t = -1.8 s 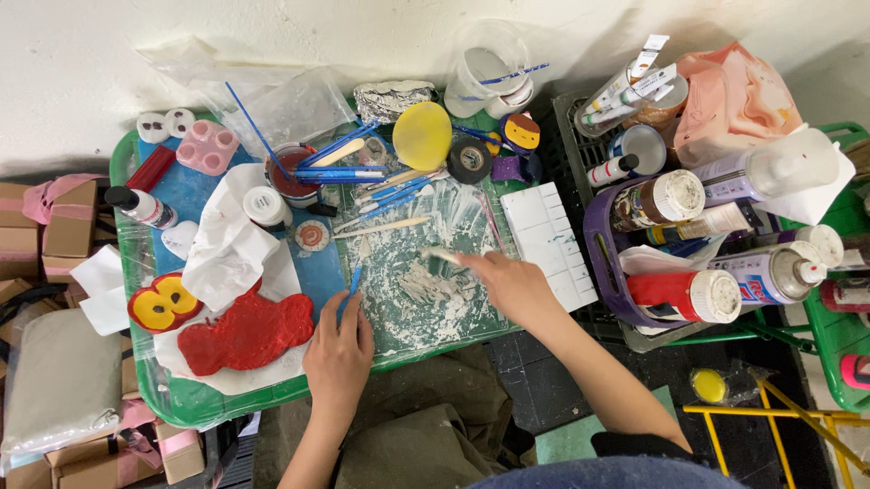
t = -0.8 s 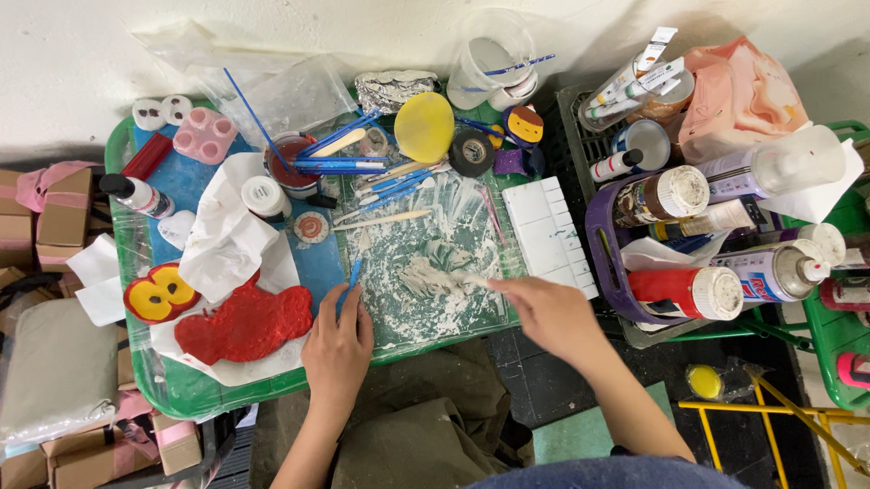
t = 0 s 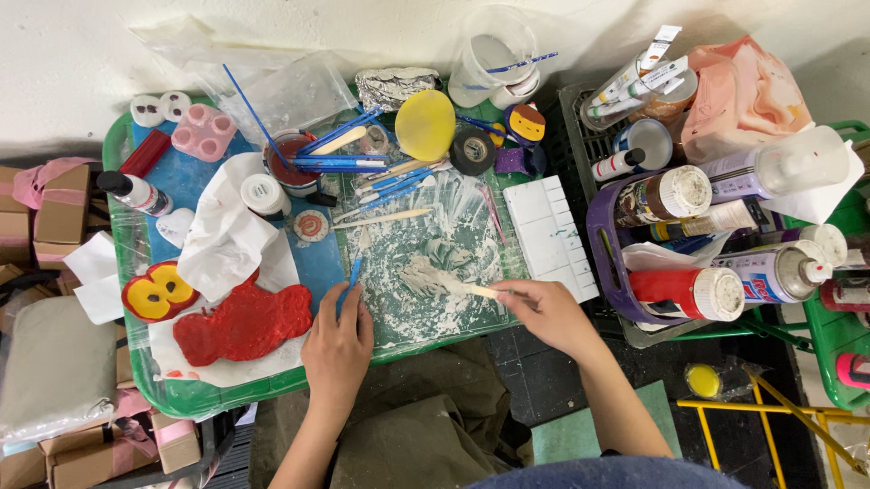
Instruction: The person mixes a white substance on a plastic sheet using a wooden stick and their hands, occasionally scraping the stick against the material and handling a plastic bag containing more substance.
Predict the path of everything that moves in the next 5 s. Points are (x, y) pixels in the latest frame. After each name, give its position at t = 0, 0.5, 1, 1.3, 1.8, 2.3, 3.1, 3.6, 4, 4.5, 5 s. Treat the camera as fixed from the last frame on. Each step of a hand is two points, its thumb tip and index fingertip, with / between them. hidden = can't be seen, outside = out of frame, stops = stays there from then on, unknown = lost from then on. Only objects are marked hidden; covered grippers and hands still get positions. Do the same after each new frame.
wooden sculpting stick: (476, 289) (449, 287) (490, 282) (463, 283) (477, 288) (500, 269) (429, 276) (354, 268) (345, 269) (347, 284) (347, 284)
left hand: (359, 304)/(355, 287) (359, 305)/(354, 288) (358, 304)/(353, 288) (359, 305)/(354, 287) (358, 305)/(353, 288) (363, 306)/(360, 293) (429, 290)/(442, 284) (360, 291)/(346, 290) (342, 273)/(319, 259) (227, 96)/(171, 65) (248, 90)/(167, 55)
right hand: (501, 302)/(492, 294) (475, 296)/(461, 290) (509, 297)/(498, 281) (485, 292)/(486, 292) (503, 301)/(500, 299) (502, 291)/(486, 296) (443, 308)/(455, 331) (483, 305)/(475, 301) (471, 287)/(462, 284) (475, 276)/(473, 276) (485, 283)/(483, 282)

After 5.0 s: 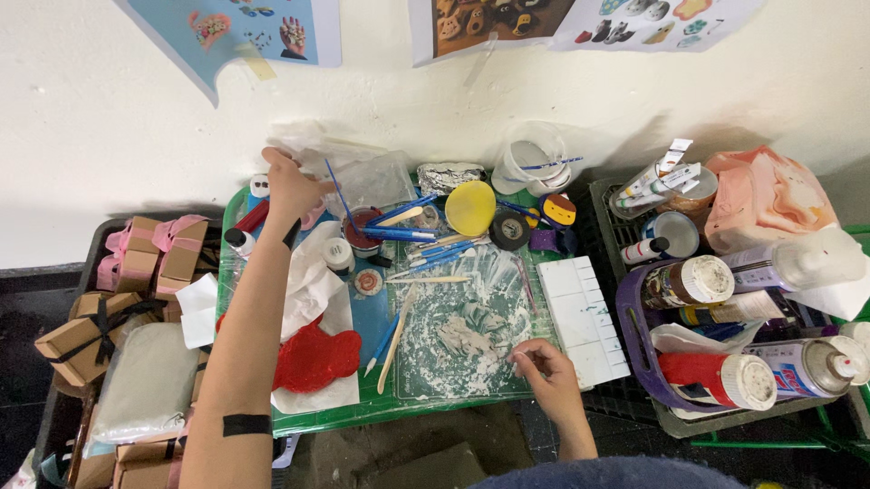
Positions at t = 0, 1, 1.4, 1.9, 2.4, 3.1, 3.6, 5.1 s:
clear plastic bag of clay: (356, 175) (262, 123) (404, 330) (414, 395) (409, 360) (400, 342) (381, 351) (443, 336)
left hand: (336, 182)/(286, 157) (222, 114)/(201, 113) (351, 334)/(334, 320) (371, 386)/(385, 363) (347, 378)/(371, 363) (337, 365)/(349, 343) (363, 374)/(386, 365) (451, 354)/(441, 333)
right hand: (518, 356)/(516, 355) (513, 366)/(510, 365) (455, 379)/(463, 335) (430, 370)/(433, 346) (466, 342)/(463, 317) (460, 361)/(500, 339) (402, 366)/(408, 342) (461, 337)/(457, 320)

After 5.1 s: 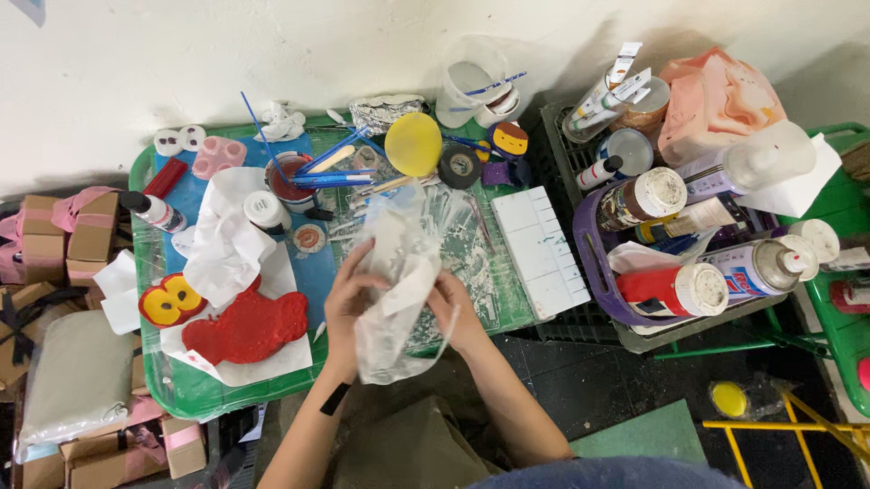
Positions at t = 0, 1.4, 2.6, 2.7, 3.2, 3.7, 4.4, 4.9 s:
clear plastic bag of clay: (398, 285) (276, 293) (284, 300) (278, 299) (281, 297) (275, 301) (287, 296) (289, 286)
left hand: (404, 301)/(390, 282) (247, 349)/(251, 310) (252, 347)/(260, 320) (250, 347)/(259, 322) (257, 348)/(259, 311) (257, 350)/(271, 333) (258, 340)/(264, 306) (268, 331)/(267, 295)
right hand: (417, 283)/(412, 268) (447, 276)/(453, 260) (445, 288)/(447, 271) (451, 283)/(456, 266) (452, 286)/(453, 273) (427, 300)/(429, 278) (431, 308)/(421, 291) (415, 303)/(421, 283)

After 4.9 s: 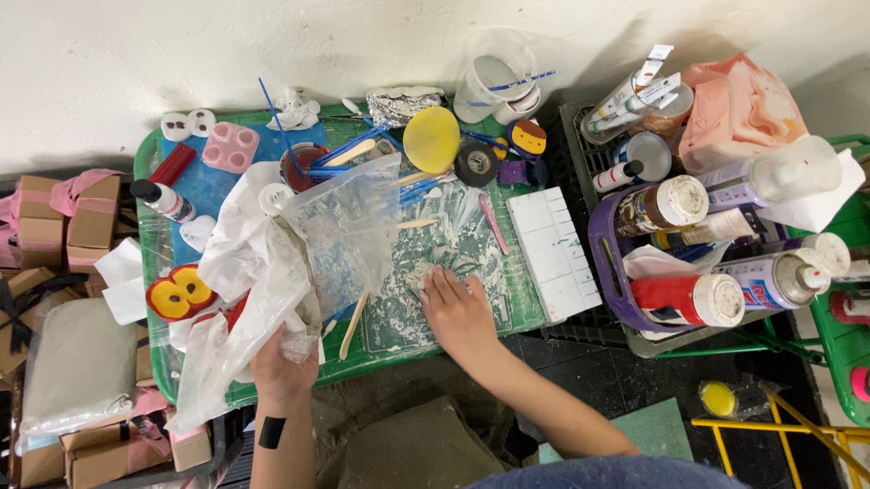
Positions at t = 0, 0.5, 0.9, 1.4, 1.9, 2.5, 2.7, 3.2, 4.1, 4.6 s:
wooden sculpting stick: (356, 319) (356, 319) (356, 319) (356, 319) (356, 319) (356, 319) (356, 319) (356, 319) (384, 303) (384, 281)
clear plastic bag of clay: (299, 276) (348, 266) (378, 278) (380, 286) (414, 282) (405, 305) (372, 333) (297, 321) (268, 320) (271, 324)
left hand: (277, 321)/(275, 284) (335, 300)/(337, 283) (359, 296)/(373, 289) (363, 296)/(380, 293) (403, 329)/(402, 287) (409, 327)/(397, 294) (379, 352)/(362, 323) (247, 353)/(267, 318) (202, 361)/(223, 315) (206, 363)/(228, 317)
right hand: (426, 298)/(434, 277) (446, 286)/(441, 273) (403, 329)/(403, 298) (403, 341)/(414, 308) (425, 320)/(439, 293) (424, 317)/(433, 311) (392, 341)/(402, 331) (402, 304)/(400, 299) (403, 312)/(407, 304) (418, 281)/(405, 269)

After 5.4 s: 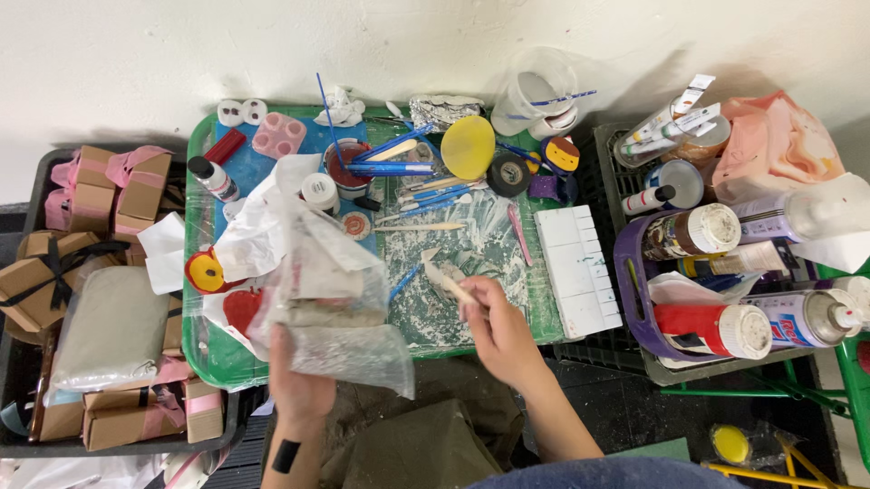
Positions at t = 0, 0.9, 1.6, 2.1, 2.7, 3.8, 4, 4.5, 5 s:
wooden sculpting stick: (454, 288) (427, 308) (434, 293) (453, 290) (503, 286) (479, 310) (495, 322) (495, 282) (482, 299)
clear plastic bag of clay: (329, 302) (409, 275) (420, 284) (443, 285) (441, 296) (325, 278) (322, 276) (316, 277) (313, 276)
left hand: (278, 329)/(297, 294) (380, 301)/(395, 290) (388, 303)/(402, 301) (403, 285)/(421, 283) (390, 294)/(409, 291) (253, 302)/(281, 283) (249, 305)/(274, 282) (246, 305)/(271, 283) (241, 303)/(261, 276)
right hand: (467, 307)/(461, 291) (460, 338)/(438, 313) (449, 310)/(440, 307) (469, 309)/(456, 298) (504, 293)/(504, 295) (487, 321)/(491, 323) (507, 328)/(506, 326) (507, 301)/(504, 294) (494, 310)/(491, 308)

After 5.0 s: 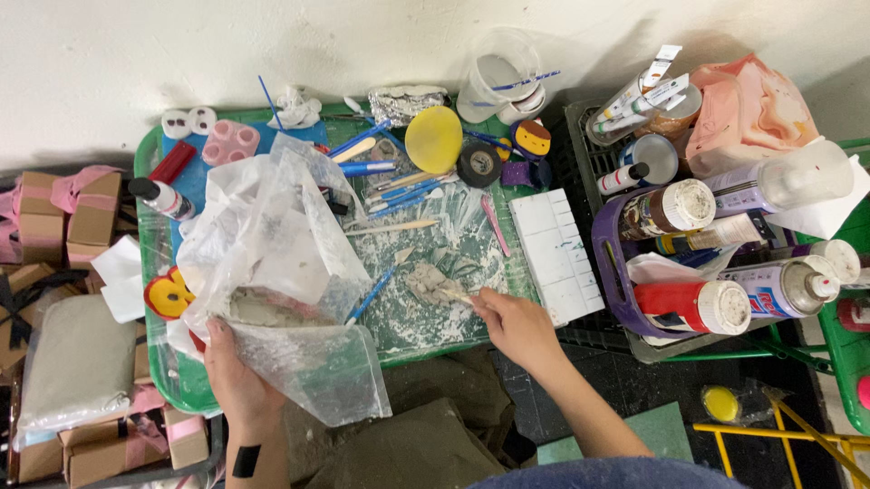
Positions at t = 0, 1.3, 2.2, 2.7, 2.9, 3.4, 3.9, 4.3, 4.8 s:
wooden sculpting stick: (465, 299) (464, 282) (474, 261) (485, 274) (485, 274) hidden hidden hidden hidden
clear plastic bag of clay: (288, 288) (248, 305) (222, 311) (321, 296) (343, 275) (450, 259) (500, 257) (496, 262) (516, 264)
crumpled white tissue: (217, 224) (217, 224) (217, 224) (217, 224) (217, 224) (217, 224) (217, 224) (238, 212) (189, 67)
left hand: (212, 324)/(234, 293) (166, 342)/(187, 302) (177, 350)/(202, 329) (244, 330)/(278, 283) (308, 319)/(305, 290) (390, 323)/(394, 294) (242, 309)/(210, 291) (248, 266)/(221, 245) (151, 144)/(112, 78)
right hand: (481, 306)/(478, 304) (478, 282)/(480, 279) (490, 274)/(485, 253) (365, 331)/(385, 299) (397, 251)/(407, 243) (469, 271)/(465, 243) (519, 280)/(519, 256) (516, 288)/(516, 263) (532, 289)/(530, 267)

